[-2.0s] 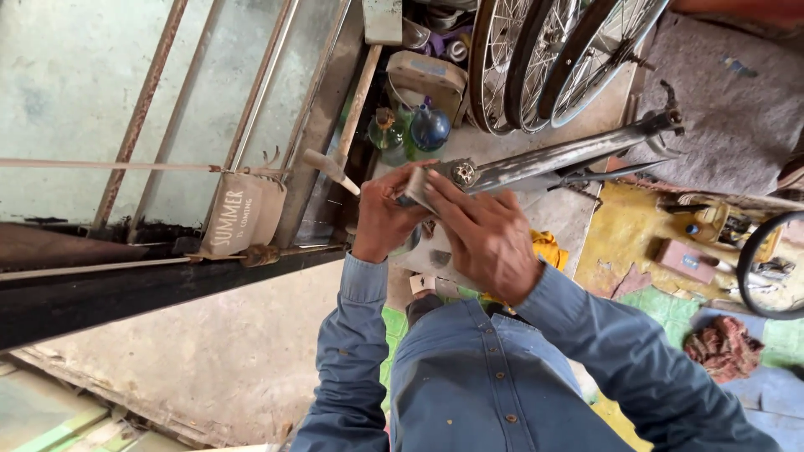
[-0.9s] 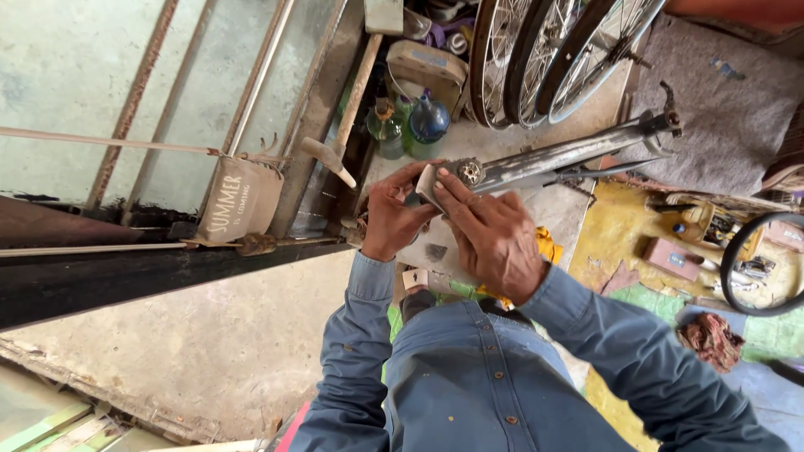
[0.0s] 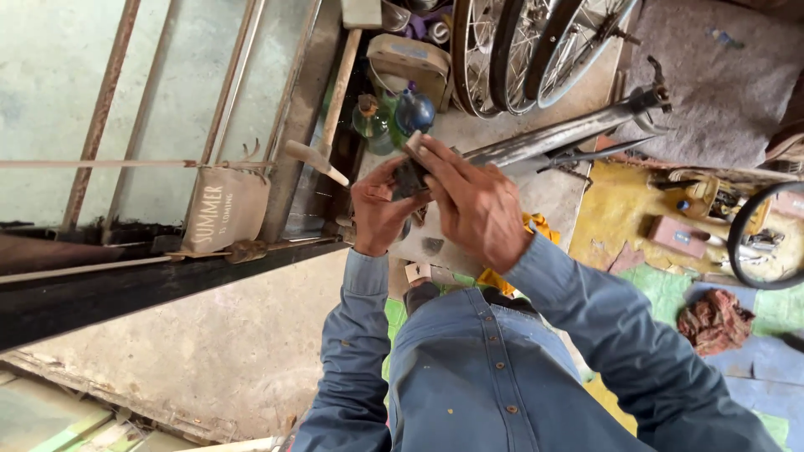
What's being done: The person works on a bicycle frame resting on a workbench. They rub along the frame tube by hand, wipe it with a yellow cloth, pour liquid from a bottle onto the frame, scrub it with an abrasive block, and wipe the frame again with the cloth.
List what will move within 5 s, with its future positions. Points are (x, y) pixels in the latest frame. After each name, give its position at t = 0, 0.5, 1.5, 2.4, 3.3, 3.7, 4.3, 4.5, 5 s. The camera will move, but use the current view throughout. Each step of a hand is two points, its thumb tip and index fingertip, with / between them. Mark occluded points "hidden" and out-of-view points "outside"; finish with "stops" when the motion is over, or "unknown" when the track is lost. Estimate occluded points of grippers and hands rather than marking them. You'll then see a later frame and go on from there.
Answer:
small abrasive block: (418, 147) (412, 163) (407, 161) (407, 162) (412, 177) (413, 174) (411, 159) stops
left hand: (431, 192)/(417, 157) (423, 188)/(412, 153) (421, 195)/(409, 155) (414, 193)/(405, 155) stops
right hand: (437, 193)/(425, 161) (430, 199)/(424, 165) (421, 198)/(418, 166) (421, 209)/(421, 175) (422, 205)/(421, 171) (420, 202)/(419, 164) (423, 197)/(422, 162) (423, 208)/(421, 172) (420, 205)/(422, 168)

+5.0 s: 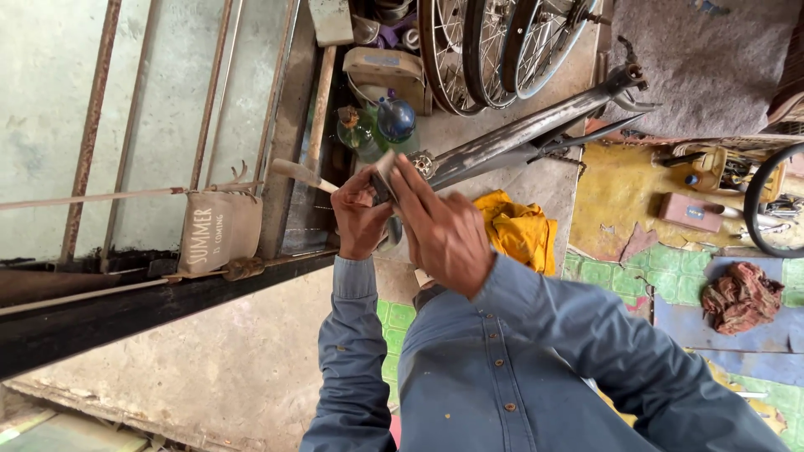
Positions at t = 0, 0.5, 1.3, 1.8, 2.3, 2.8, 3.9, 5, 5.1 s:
small abrasive block: (388, 168) (388, 174) (384, 150) (388, 173) (383, 153) (388, 176) (401, 177) (519, 176) (525, 192)
left hand: (401, 196)/(389, 161) (401, 197)/(388, 162) (398, 192)/(388, 159) (398, 193)/(385, 157) (399, 193)/(389, 164) (396, 195)/(383, 160) (404, 194)/(389, 158) (402, 160)/(390, 163) (406, 162)/(390, 162)
right hand: (405, 207)/(401, 171) (405, 208)/(399, 174) (405, 202)/(399, 166) (403, 197)/(398, 164) (406, 201)/(399, 168) (403, 197)/(398, 164) (434, 215)/(420, 181) (529, 184)/(527, 179) (527, 195)/(527, 191)

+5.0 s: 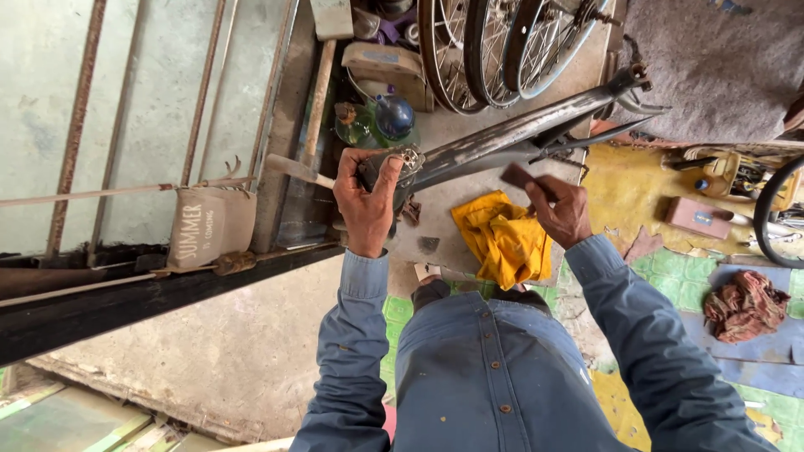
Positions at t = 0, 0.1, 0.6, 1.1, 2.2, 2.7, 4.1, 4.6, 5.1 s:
small abrasive block: (519, 177) (525, 193) hidden hidden hidden hidden hidden (518, 197) (493, 192)
yellow cloth: (502, 239) (502, 239) (496, 237) (387, 243) (489, 229) (478, 196) (463, 225) stops
left hand: (396, 160)/(385, 162) (400, 162)/(385, 162) (408, 171)/(386, 158) (409, 182)/(386, 152) (412, 187)/(377, 148) (387, 186)/(373, 165) (400, 198)/(385, 176) (412, 201)/(389, 175) (436, 182)/(421, 168)
right hand: (529, 186)/(527, 181) (527, 196)/(528, 192) (515, 244)/(522, 225) (430, 184)/(411, 144) (536, 175)/(519, 182) (432, 196)/(425, 158) (488, 197)/(499, 173) (516, 195)/(518, 186) (487, 189)/(500, 174)

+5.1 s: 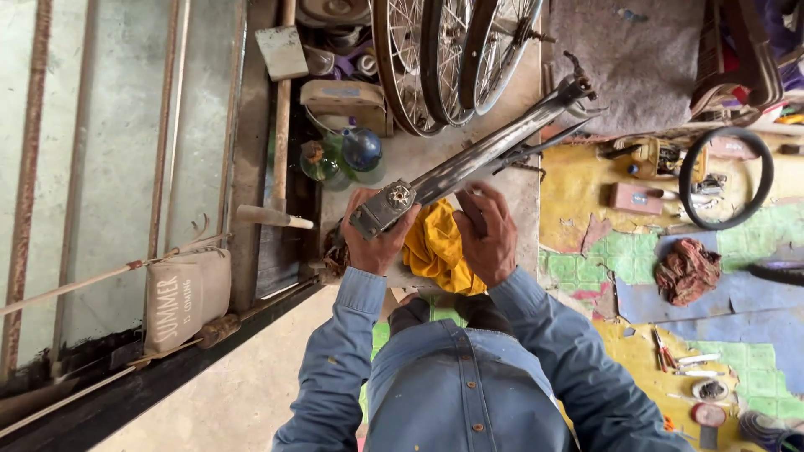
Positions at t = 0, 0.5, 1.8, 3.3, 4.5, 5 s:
small abrasive block: (470, 208) (432, 192) hidden hidden hidden hidden
left hand: (416, 208)/(399, 197) (417, 204)/(393, 190) (412, 199)/(389, 188) (404, 201)/(386, 186) (406, 197)/(388, 181) (407, 199)/(389, 188)
right hand: (463, 206)/(474, 191) (438, 194)/(432, 182) (435, 214)/(424, 194) (437, 203)/(423, 186) (425, 221)/(412, 192) (426, 210)/(410, 189)

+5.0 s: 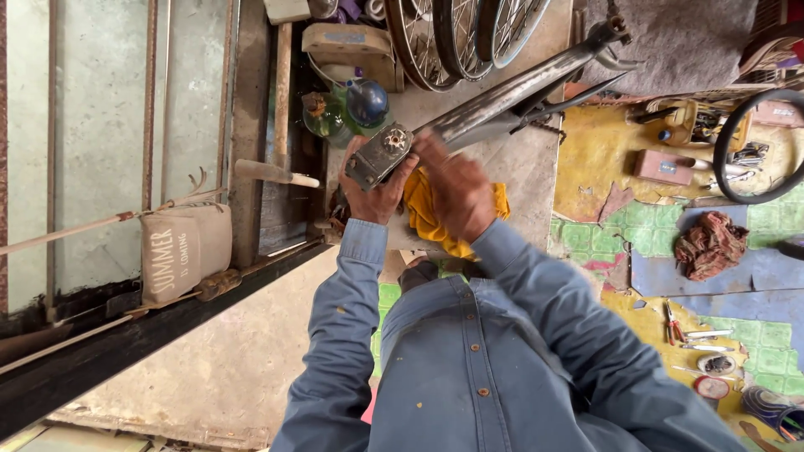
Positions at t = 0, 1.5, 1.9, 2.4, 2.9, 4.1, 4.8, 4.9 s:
right hand: (433, 171)/(417, 148) (432, 174)/(419, 155) (424, 172)/(414, 153) (438, 182)/(420, 143) (451, 156)/(434, 125) (453, 164)/(437, 130) (419, 182)/(403, 149) (437, 178)/(422, 141)

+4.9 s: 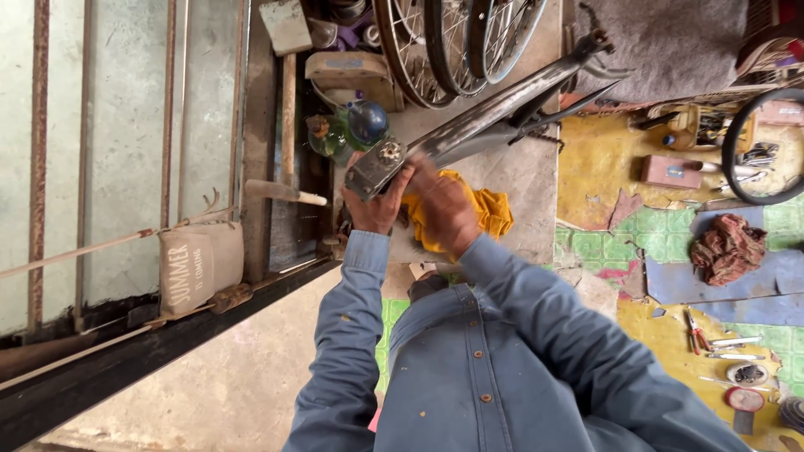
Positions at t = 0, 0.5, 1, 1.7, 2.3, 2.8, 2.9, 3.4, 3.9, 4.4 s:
yellow cloth: (475, 213) (475, 213) (475, 213) (475, 213) (475, 213) (475, 213) (475, 213) (475, 213) (451, 214) (429, 152)
left hand: (409, 168)/(393, 154) (406, 170)/(387, 155) (410, 168)/(389, 155) (410, 169)/(390, 153) (408, 168)/(390, 155) (400, 171)/(378, 154) (399, 172)/(371, 155) (404, 172)/(387, 157) stops
right hand: (439, 190)/(422, 156) (444, 175)/(431, 144) (446, 179)/(434, 144) (459, 164)/(446, 141) (502, 133)/(490, 113) (466, 140)/(459, 133) (416, 196)/(408, 181) (528, 147)/(526, 134) (459, 235)/(462, 193) (458, 189)/(455, 150)

